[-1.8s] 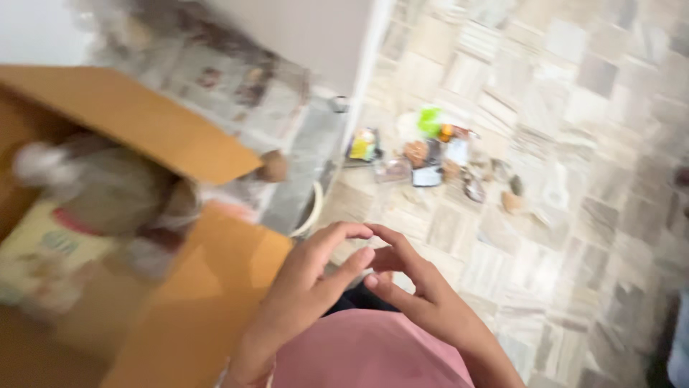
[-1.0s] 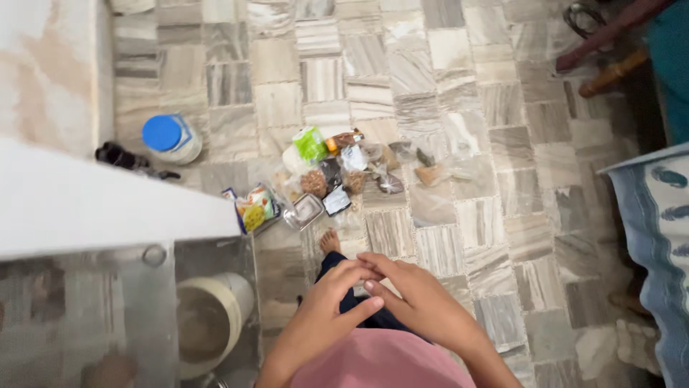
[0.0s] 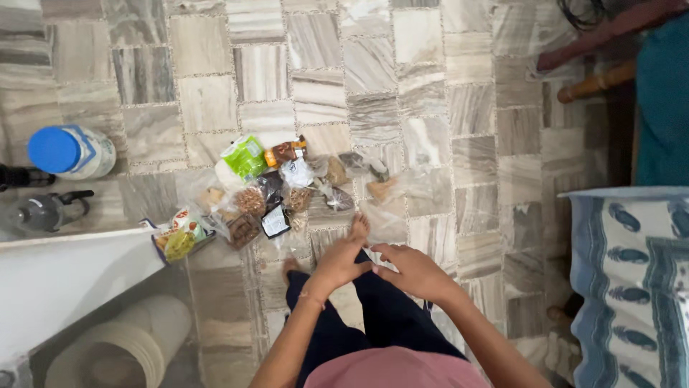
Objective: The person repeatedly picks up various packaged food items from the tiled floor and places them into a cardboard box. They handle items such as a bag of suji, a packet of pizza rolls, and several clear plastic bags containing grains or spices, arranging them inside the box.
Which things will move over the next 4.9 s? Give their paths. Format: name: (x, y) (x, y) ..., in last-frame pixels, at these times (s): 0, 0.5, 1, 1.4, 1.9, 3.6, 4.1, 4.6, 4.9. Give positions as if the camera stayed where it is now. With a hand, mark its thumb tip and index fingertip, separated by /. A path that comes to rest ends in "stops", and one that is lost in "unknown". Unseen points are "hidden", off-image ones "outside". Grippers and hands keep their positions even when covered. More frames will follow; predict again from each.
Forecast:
knotted clear bag of beige grains: (335, 170) (335, 170) (335, 170) (335, 170) (348, 161) hidden hidden hidden outside
small clear bag of reddish-brown beans: (338, 199) (338, 199) (338, 199) (338, 199) (352, 187) hidden hidden hidden hidden
left hand: (372, 266)/(366, 246) (364, 220)/(355, 214) (342, 193)/(333, 180) (342, 173)/(330, 170) (343, 180)/(332, 170) unknown
right hand: (378, 270)/(374, 249) (375, 218)/(376, 213) (351, 215)/(356, 215) (340, 196)/(338, 202) (344, 189)/(342, 192) unknown

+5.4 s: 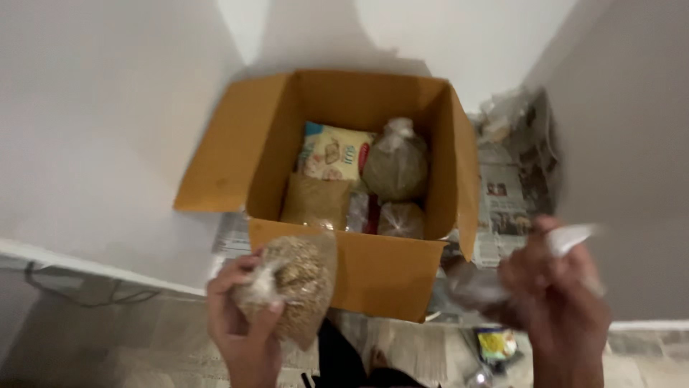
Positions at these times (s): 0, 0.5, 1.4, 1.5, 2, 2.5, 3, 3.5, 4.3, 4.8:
knotted clear bag of beige grains: (293, 282) (257, 178) (276, 143) (275, 142) (274, 150) (288, 146) (303, 129) (395, 119) (397, 146) (389, 130)
small clear bag of reddish-brown beans: (482, 291) (400, 159) (357, 195) (353, 188) stops
left hand: (281, 300)/(250, 275) (251, 194)/(227, 172) (271, 166)/(255, 143) (271, 164)/(256, 142) (282, 167)/(268, 154) (209, 108)/(215, 109) (190, 104)/(205, 105) (375, 152)/(365, 102) (398, 171)/(391, 149) (397, 150)/(376, 128)
right hand: (550, 264)/(532, 231) (444, 130)/(429, 134) (369, 206)/(375, 207) (373, 218)/(377, 218) (326, 192)/(339, 167) (288, 154)/(313, 142) (305, 141)/(328, 126) (405, 120)/(429, 129) (407, 183)/(408, 153) (391, 167)/(405, 141)

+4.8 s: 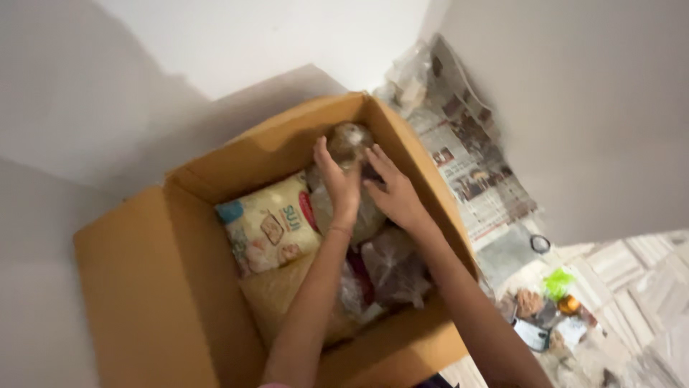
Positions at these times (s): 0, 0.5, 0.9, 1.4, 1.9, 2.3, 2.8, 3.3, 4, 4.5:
flat clear packet of black dried food: (547, 314) (547, 314) (547, 314) (547, 314) (547, 314) (547, 314) (547, 314) (547, 314) (551, 346) (552, 345)
left hand: (358, 153)/(321, 135) (541, 334)/(540, 304) outside outside outside (523, 355)/(519, 346) (499, 323)/(500, 319) (511, 316)/(516, 305) (510, 323)/(509, 311) (509, 321)/(510, 311)
right hand: (367, 184)/(369, 147) (533, 369)/(526, 321) outside outside outside outside (502, 365)/(502, 363) (521, 367)/(518, 362) stops

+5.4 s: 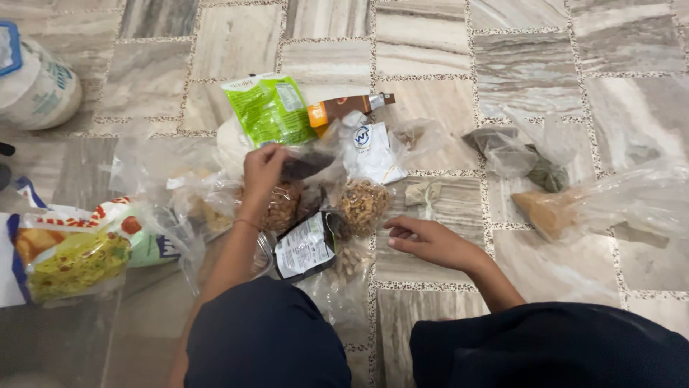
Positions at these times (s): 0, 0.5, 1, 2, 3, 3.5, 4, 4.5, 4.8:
flat clear packet of black dried food: (305, 163) (387, 209) (378, 199) hidden hidden hidden hidden hidden hidden
left hand: (285, 148)/(288, 152) (340, 171)/(361, 174) (365, 188)/(365, 174) unknown
right hand: (391, 242)/(383, 227) (403, 197)/(396, 192) (406, 195)/(395, 185) unknown

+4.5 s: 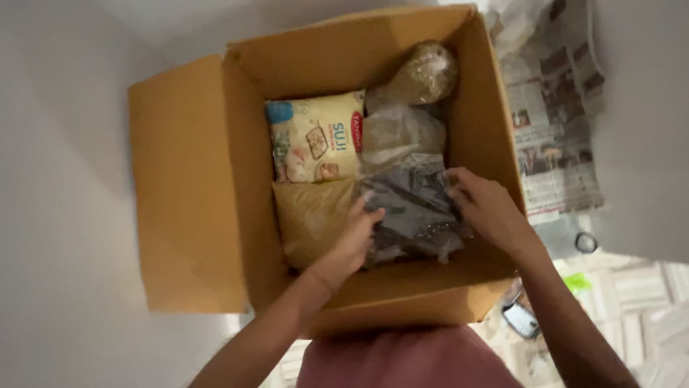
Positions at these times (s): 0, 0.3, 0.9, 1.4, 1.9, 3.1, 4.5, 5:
flat clear packet of black dried food: (411, 207) (407, 209) (409, 209) (407, 228) (486, 228) stops
brown and orange Gulf Dates pouch: (551, 336) (551, 336) (551, 336) (551, 336) (551, 336) (551, 336) (526, 337) (614, 371)
left hand: (384, 208)/(385, 192) (382, 227)/(374, 201) (438, 237)/(449, 212) (453, 218)/(457, 198) outside/(566, 364) outside (519, 344)/(514, 336) (512, 355)/(506, 351)
right hand: (453, 194)/(449, 176) (442, 201)/(450, 173) (452, 237)/(474, 207) (451, 238)/(471, 213) outside/(577, 387) outside (522, 351)/(521, 352) (585, 380)/(582, 379)

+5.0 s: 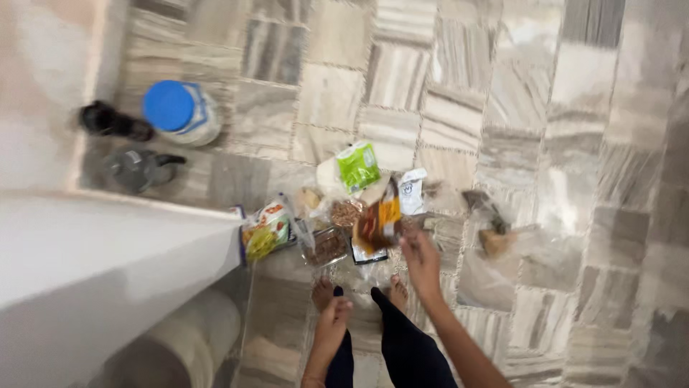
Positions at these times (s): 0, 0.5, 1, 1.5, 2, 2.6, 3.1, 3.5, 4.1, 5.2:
brown and orange Gulf Dates pouch: (379, 221) outside outside hidden hidden hidden hidden outside hidden hidden
left hand: (349, 305)/(349, 300) outside outside unknown
right hand: (402, 240)/(404, 238) outside unknown

